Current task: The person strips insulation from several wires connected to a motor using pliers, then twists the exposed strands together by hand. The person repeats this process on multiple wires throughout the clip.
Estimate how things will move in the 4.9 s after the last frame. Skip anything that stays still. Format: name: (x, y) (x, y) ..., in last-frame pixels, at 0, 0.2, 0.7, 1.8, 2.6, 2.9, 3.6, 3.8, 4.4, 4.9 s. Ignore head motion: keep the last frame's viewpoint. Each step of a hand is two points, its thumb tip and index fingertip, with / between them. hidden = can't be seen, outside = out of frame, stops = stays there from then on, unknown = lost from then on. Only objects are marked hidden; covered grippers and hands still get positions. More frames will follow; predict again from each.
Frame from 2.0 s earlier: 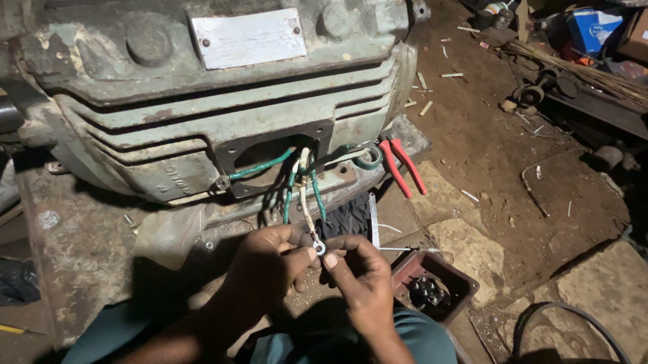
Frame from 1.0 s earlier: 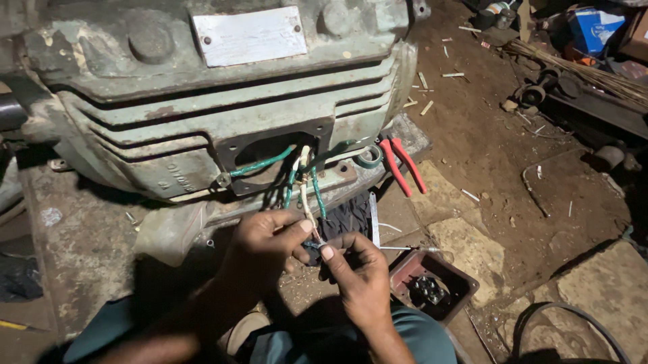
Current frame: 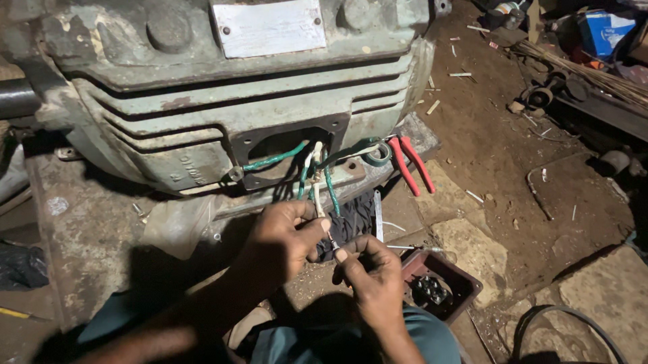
red-handled pliers: (404, 157) (404, 157) (404, 157) (404, 157) (404, 157) (404, 157) (404, 157) (404, 157) (401, 150) (403, 251)
metal ring terminal: (336, 248) (334, 245) (333, 238) (330, 227) (327, 226) (328, 232) (308, 287) hidden hidden hidden
white sleeved motor wire: (320, 209) (320, 208) (320, 207) (317, 195) (315, 192) (316, 196) (312, 209) (312, 209) (310, 190) (323, 174)
left hand: (331, 226)/(329, 232) (330, 226)/(328, 234) (330, 227)/(328, 236) (322, 205)/(321, 220) (323, 199)/(324, 213) (323, 201)/(324, 216) (311, 249)/(318, 264) (308, 248)/(320, 268) (310, 218)/(328, 213) (364, 204)/(364, 199)
right hand: (341, 255)/(343, 260) (338, 251)/(339, 257) (339, 242)/(336, 248) (336, 235)/(333, 238) (330, 233)/(331, 239) (331, 238)/(332, 242) (318, 292)/(324, 285) (330, 291)/(323, 272) (404, 175)/(417, 151) (375, 320)/(397, 252)

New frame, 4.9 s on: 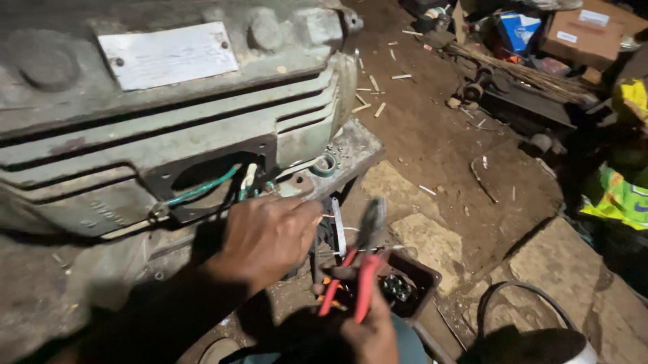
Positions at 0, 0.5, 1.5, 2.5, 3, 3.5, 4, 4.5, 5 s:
red-handled pliers: (362, 258) (345, 266) (344, 268) (351, 286) (350, 284) (332, 286) (336, 284) (327, 284) (322, 292)
left hand: (316, 218)/(315, 213) (314, 211)/(319, 213) (317, 218)/(315, 222) (313, 213)/(312, 218) (310, 217)/(315, 217) (302, 225)/(307, 225) (302, 216)/(305, 216) (303, 215)/(303, 222) (307, 219)/(307, 218)
right hand: (345, 331)/(359, 258) (327, 339)/(333, 277) (336, 328)/(349, 280) outside/(336, 325) outside/(342, 326) (314, 342)/(310, 298) (324, 356)/(321, 287) (318, 362)/(311, 293) outside/(301, 317)

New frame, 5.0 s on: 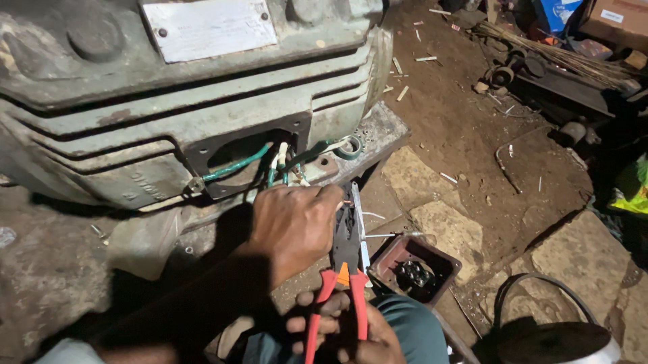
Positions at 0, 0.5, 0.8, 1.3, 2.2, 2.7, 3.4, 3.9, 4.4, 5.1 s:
red-handled pliers: (344, 273) (345, 270) (342, 268) (337, 268) (341, 264) (339, 261) (396, 275) (392, 238) (403, 230) (397, 221)
left hand: (330, 201)/(330, 200) (331, 204)/(329, 203) (329, 202)/(329, 204) (321, 210)/(319, 215) (319, 209)/(323, 204) (319, 211)/(321, 210) (318, 209)/(322, 208) (314, 213)/(321, 214) (314, 208)/(324, 209) (318, 211)/(316, 211)
right hand: (351, 347)/(321, 297) (354, 354)/(322, 304) (346, 351)/(324, 307) (318, 333)/(313, 303) (325, 328)/(327, 266) (322, 312)/(323, 268) (408, 328)/(399, 268) (427, 289)/(404, 240) (435, 263)/(424, 233) (423, 243)/(439, 203)

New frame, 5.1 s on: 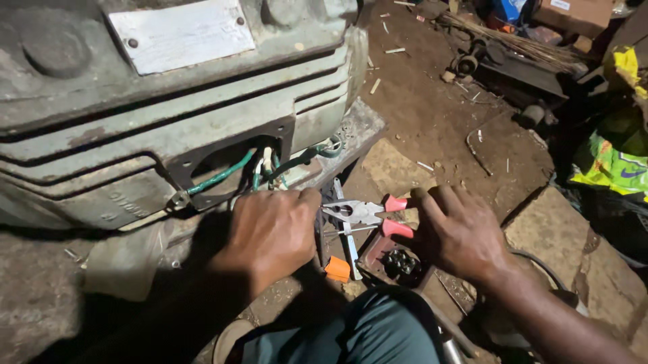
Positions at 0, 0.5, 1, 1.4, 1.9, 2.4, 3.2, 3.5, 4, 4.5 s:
red-handled pliers: (383, 215) (395, 235) (382, 233) (383, 232) (377, 141) (366, 136) stops
metal ring terminal: hidden hidden hidden hidden hidden (316, 267) (334, 224) (330, 222) (327, 218) hidden
white sleeved motor wire: (280, 185) (288, 189) (292, 191) (291, 190) (301, 205) (301, 205) (291, 201) stops
left hand: (304, 212)/(302, 212) (311, 209)/(312, 208) (306, 219)/(310, 215) (306, 217)/(311, 210) (310, 259)/(322, 277) (306, 270)/(319, 258) (301, 211)/(315, 222) (304, 209)/(318, 219) (304, 213)/(315, 217) (306, 215)/(314, 232)
right hand: (408, 234)/(420, 194) (441, 274)/(392, 234) (420, 269)/(382, 240) (433, 265)/(387, 226) (389, 173)/(391, 154) (362, 228)/(362, 207) (342, 228)/(344, 219) (338, 226)/(338, 219) (336, 218)/(335, 216) (351, 200)/(355, 193)

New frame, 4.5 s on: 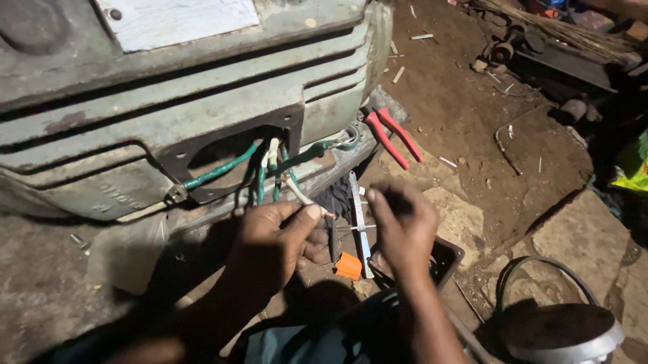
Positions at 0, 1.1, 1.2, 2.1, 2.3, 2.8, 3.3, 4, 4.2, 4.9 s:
red-handled pliers: (385, 128) (379, 118) (402, 119) (377, 236) (382, 235) (375, 227) (403, 229) (402, 222) (402, 217) (395, 218)
white sleeved motor wire: (302, 196) (310, 213) (309, 215) (319, 213) (322, 213) (318, 210) (325, 209) (331, 203) (330, 203) (326, 203)
left hand: (316, 210)/(324, 228) (281, 219)/(306, 203) (286, 222)/(306, 206) (298, 213)/(314, 207) (298, 212)/(316, 211) (299, 211)/(313, 204) (310, 211)/(319, 203) (312, 209)/(320, 199) (310, 211)/(319, 202) (311, 203)/(318, 201)
right hand: (365, 196)/(369, 189) (380, 143)/(389, 126) (398, 140)/(415, 124) (418, 285)/(388, 239) (411, 267)/(404, 217) (402, 261)/(389, 221) (436, 269)/(407, 227) (434, 246)/(437, 220) (429, 235)/(445, 198) (430, 242)/(427, 220)

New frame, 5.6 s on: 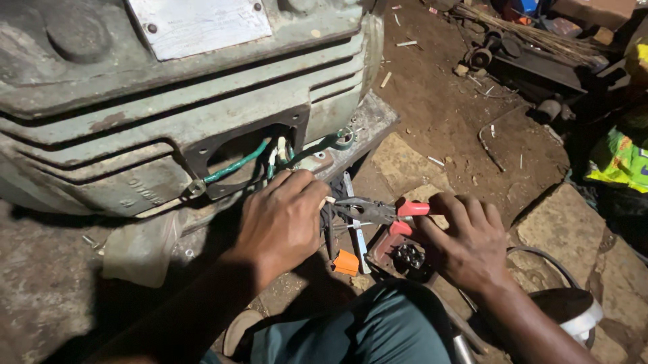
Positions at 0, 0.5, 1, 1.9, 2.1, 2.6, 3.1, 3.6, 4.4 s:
red-handled pliers: (393, 214) (413, 188) (379, 114) (387, 124) stops
metal ring terminal: hidden hidden hidden (335, 152) (332, 173) (332, 216) (332, 215) (324, 212) (323, 214)
white sleeved motor wire: (328, 199) (326, 201) (323, 204) (317, 210) (317, 210) (319, 209) (323, 211) (315, 208) (309, 208)
left hand: (313, 203)/(319, 198) (314, 210)/(323, 192) (321, 215)/(322, 212) (314, 216)/(318, 205) (315, 218)/(318, 206) (317, 215)/(317, 207) (313, 213)/(319, 208) (307, 211)/(312, 204) (307, 217)/(306, 207)
right hand: (426, 236)/(421, 218) (417, 219)/(418, 193) (376, 135)/(386, 127) (332, 167)/(332, 149) (343, 178)/(348, 171) (339, 217)/(335, 215) (339, 215)/(333, 213) (330, 214)/(332, 208) (329, 216)/(331, 212)

